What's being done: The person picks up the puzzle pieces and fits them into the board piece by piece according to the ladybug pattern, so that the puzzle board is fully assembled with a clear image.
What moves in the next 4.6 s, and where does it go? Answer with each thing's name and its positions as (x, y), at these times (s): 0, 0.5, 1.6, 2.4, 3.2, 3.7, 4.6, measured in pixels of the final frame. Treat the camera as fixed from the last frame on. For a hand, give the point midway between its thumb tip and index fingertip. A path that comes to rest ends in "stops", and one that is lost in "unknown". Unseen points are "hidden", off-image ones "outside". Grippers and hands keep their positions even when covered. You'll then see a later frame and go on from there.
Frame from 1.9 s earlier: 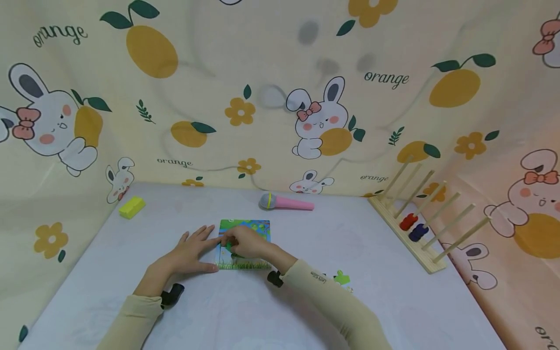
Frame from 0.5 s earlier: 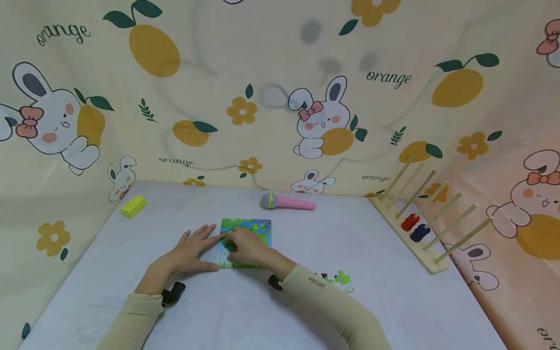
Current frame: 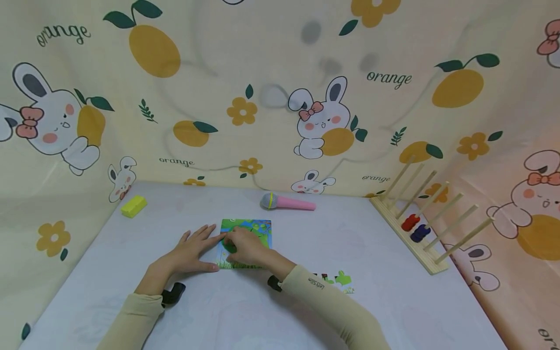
puzzle piece with ladybug legs: (324, 277) (324, 277) (324, 277) (324, 277) (320, 282) (322, 281) (269, 257)
right hand: (231, 253) (232, 258) (228, 280) (308, 273) (325, 277) (329, 283) (276, 254)

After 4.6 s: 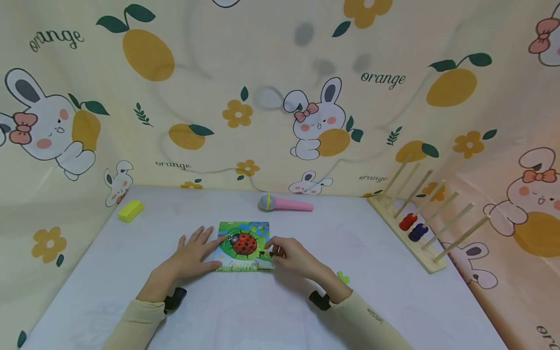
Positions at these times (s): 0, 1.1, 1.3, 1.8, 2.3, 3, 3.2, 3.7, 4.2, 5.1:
puzzle piece with ladybug legs: (266, 260) (240, 259) (239, 259) (238, 259) stops
right hand: (274, 256) (248, 255) (248, 256) (246, 259) (245, 260) (244, 259) (243, 258) (243, 260) (243, 260) (238, 271)

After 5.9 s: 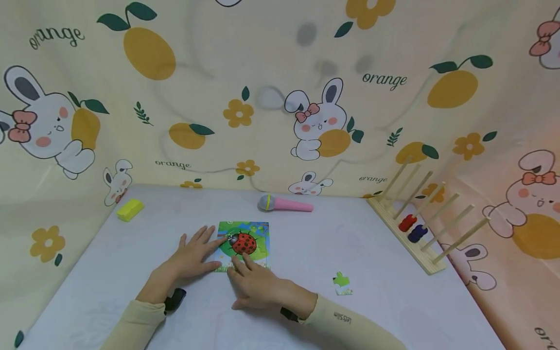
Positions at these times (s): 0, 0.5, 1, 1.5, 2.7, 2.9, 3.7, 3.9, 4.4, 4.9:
light green leaf puzzle piece: (341, 283) (341, 283) (341, 282) (341, 281) (338, 285) (317, 275) (261, 254) (260, 258) stops
left hand: (229, 250) (241, 260) (244, 263) stops
right hand: (235, 287) (252, 277) (328, 278) (343, 283) (335, 283) (315, 272) (258, 256) stops

